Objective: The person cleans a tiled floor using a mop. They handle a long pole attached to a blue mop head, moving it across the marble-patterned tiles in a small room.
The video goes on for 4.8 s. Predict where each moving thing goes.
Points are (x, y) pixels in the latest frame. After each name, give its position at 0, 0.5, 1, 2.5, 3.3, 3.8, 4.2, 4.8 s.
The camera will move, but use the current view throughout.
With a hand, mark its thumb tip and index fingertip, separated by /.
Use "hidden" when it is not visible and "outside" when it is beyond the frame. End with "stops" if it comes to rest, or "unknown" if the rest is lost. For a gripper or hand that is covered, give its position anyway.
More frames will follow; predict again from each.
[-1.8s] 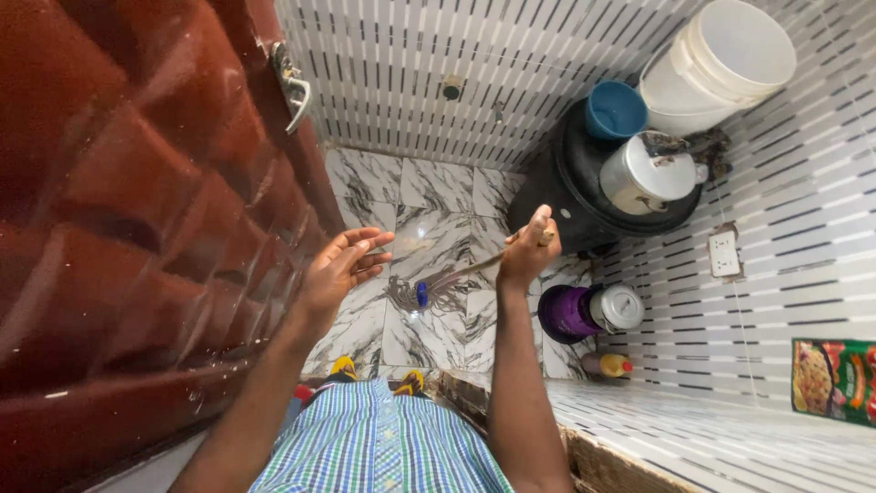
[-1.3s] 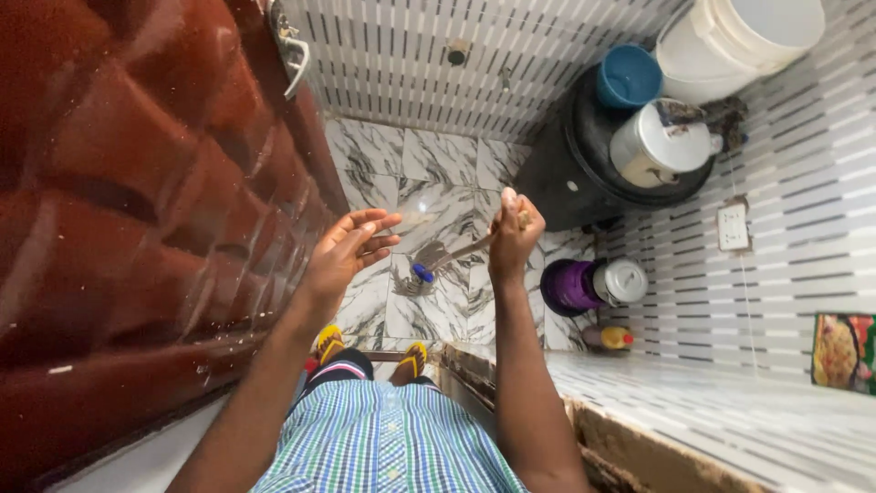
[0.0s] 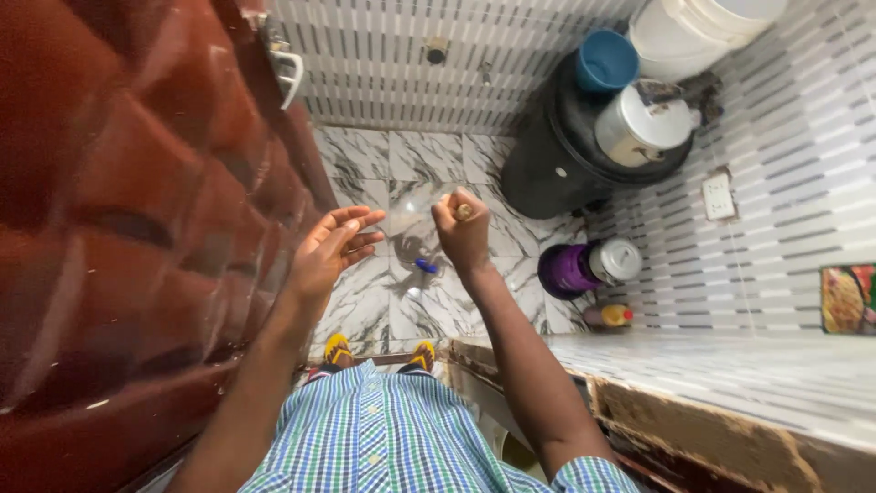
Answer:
mop with wooden pole and blue head: (427, 264) (501, 265) (486, 238) (491, 216) (416, 233) (436, 209) (476, 185) (441, 235)
left hand: (352, 222)/(365, 213) (403, 220)/(419, 215) (382, 214)/(397, 208) (358, 226)/(373, 219) (361, 215)/(376, 208) (356, 225)/(369, 217) (349, 223)/(361, 215) (394, 199)/(410, 192)
right hand: (440, 201)/(454, 216) (523, 217)/(529, 237) (473, 218)/(475, 241) (482, 201)/(483, 219) (361, 250)/(361, 254) (394, 243)/(401, 246) (468, 196)/(476, 212) (449, 240)/(463, 262)

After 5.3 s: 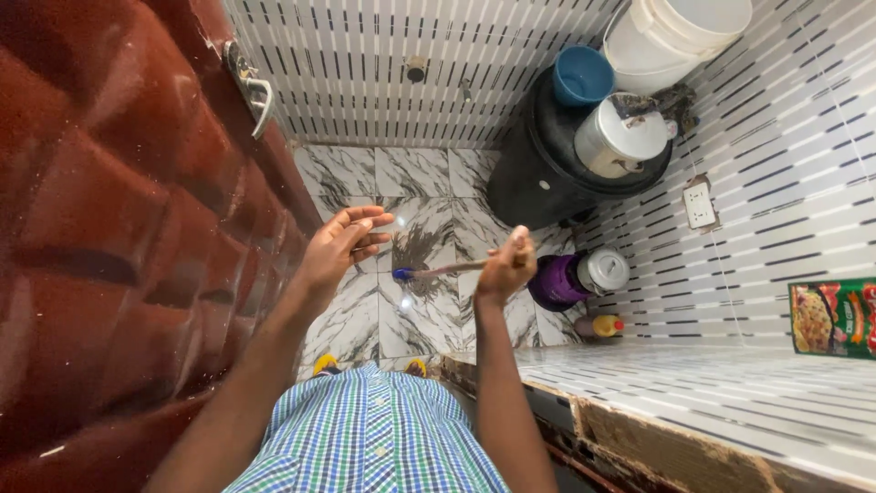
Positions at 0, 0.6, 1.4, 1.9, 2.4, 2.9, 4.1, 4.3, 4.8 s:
mop with wooden pole and blue head: (441, 271) (378, 307) (449, 246) (494, 315) (355, 263) (353, 327) hidden hidden hidden
left hand: (365, 221)/(380, 214) (349, 218)/(364, 209) (352, 232)/(367, 224) (327, 250)/(341, 240) (300, 255)/(312, 241) (334, 266)/(338, 250) (380, 270)/(373, 300) (391, 284)/(381, 314) (454, 291)/(434, 316)
right hand: (522, 231)/(505, 245) (366, 236)/(360, 247) (432, 243)/(441, 246) (443, 243)/(449, 255) (338, 264)/(343, 276) (330, 265)/(322, 270) (370, 265)/(348, 275) (336, 292)/(337, 289) (420, 277)/(402, 282)

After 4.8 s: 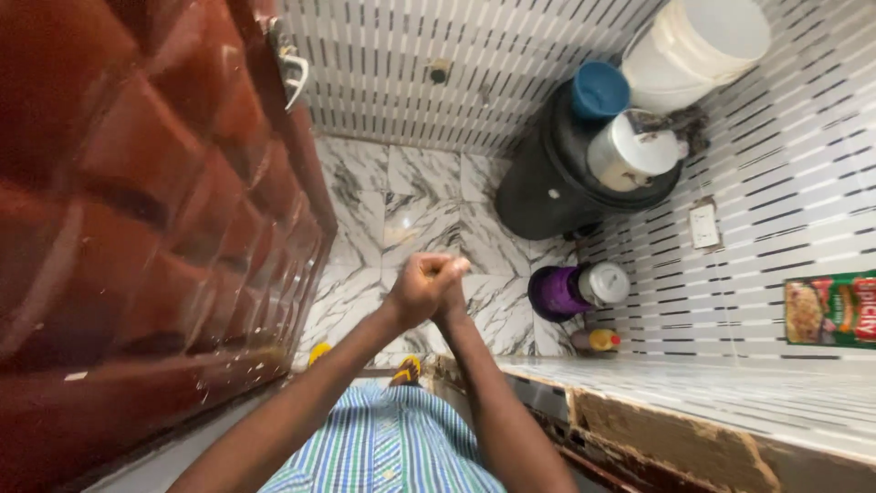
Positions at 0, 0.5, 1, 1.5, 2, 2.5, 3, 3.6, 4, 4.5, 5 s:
mop with wooden pole and blue head: hidden hidden (340, 279) (360, 283) (426, 299) (446, 293) (445, 283) (448, 270) (468, 189) (433, 187) (430, 204)
left hand: (464, 264)/(442, 287) (473, 230)/(452, 256) (422, 243)/(406, 263) (297, 217)/(314, 209) (335, 212)/(350, 204) (361, 214)/(377, 208) (351, 217)/(365, 211) (343, 217)/(358, 211) (336, 222)/(349, 215) (321, 225)/(335, 215) (332, 222)/(347, 214)
right hand: (428, 259)/(410, 263) (423, 233)/(421, 236) (360, 266)/(364, 262) (386, 271)/(376, 275) (448, 268)/(441, 266) (497, 245)/(491, 249) (480, 226)/(469, 223) (499, 188)/(492, 207) (574, 83)/(564, 114) (478, 135)/(470, 157) (475, 170)/(467, 195)

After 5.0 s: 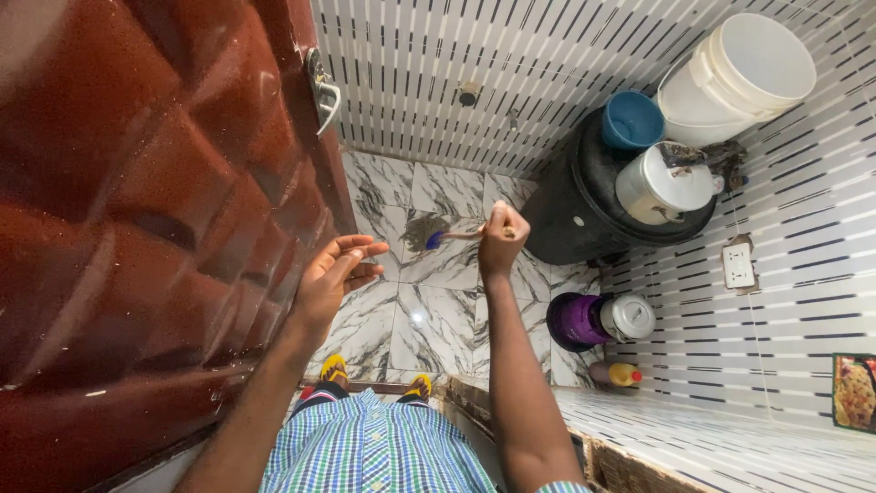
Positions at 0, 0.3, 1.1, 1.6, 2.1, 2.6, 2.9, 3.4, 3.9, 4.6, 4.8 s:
mop with wooden pole and blue head: (453, 236) (431, 266) (399, 251) (372, 248) (399, 255) hidden hidden hidden (458, 302) (359, 299) (409, 320)
left hand: (354, 252)/(369, 244) (359, 249)/(374, 241) (318, 256)/(334, 245) (319, 259)/(334, 249) (380, 248)/(386, 237) (366, 261)/(365, 257) (367, 263)/(366, 266) (406, 279)/(411, 280) (342, 284)/(351, 274) (355, 270)/(369, 263) (373, 281)/(392, 282)
right hand: (501, 204)/(492, 229) (477, 223)/(471, 252) (473, 161)/(459, 190) (404, 194)/(395, 218) (383, 240)/(381, 258) (352, 254)/(348, 263) (362, 253)/(353, 271) (399, 273)/(388, 280) (484, 271)/(483, 292) (340, 303)/(340, 302) (351, 302)/(353, 292)

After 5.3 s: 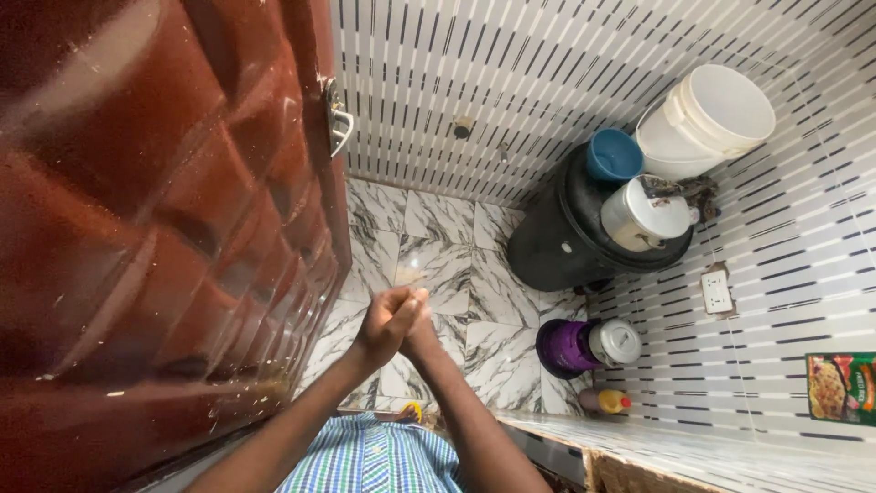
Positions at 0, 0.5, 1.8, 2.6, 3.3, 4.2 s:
mop with wooden pole and blue head: (425, 321) (436, 312) (427, 304) (476, 234) (469, 261) (451, 316)
left hand: (420, 296)/(421, 311) (355, 273)/(364, 267) (356, 264)/(366, 257) (349, 269)/(359, 261) (388, 260)/(399, 254) (464, 276)/(475, 277)
right hand: (393, 302)/(399, 295) (485, 268)/(475, 287) (463, 255)/(463, 277) (551, 156)/(542, 181) (509, 227)/(503, 250) (459, 289)/(461, 294)

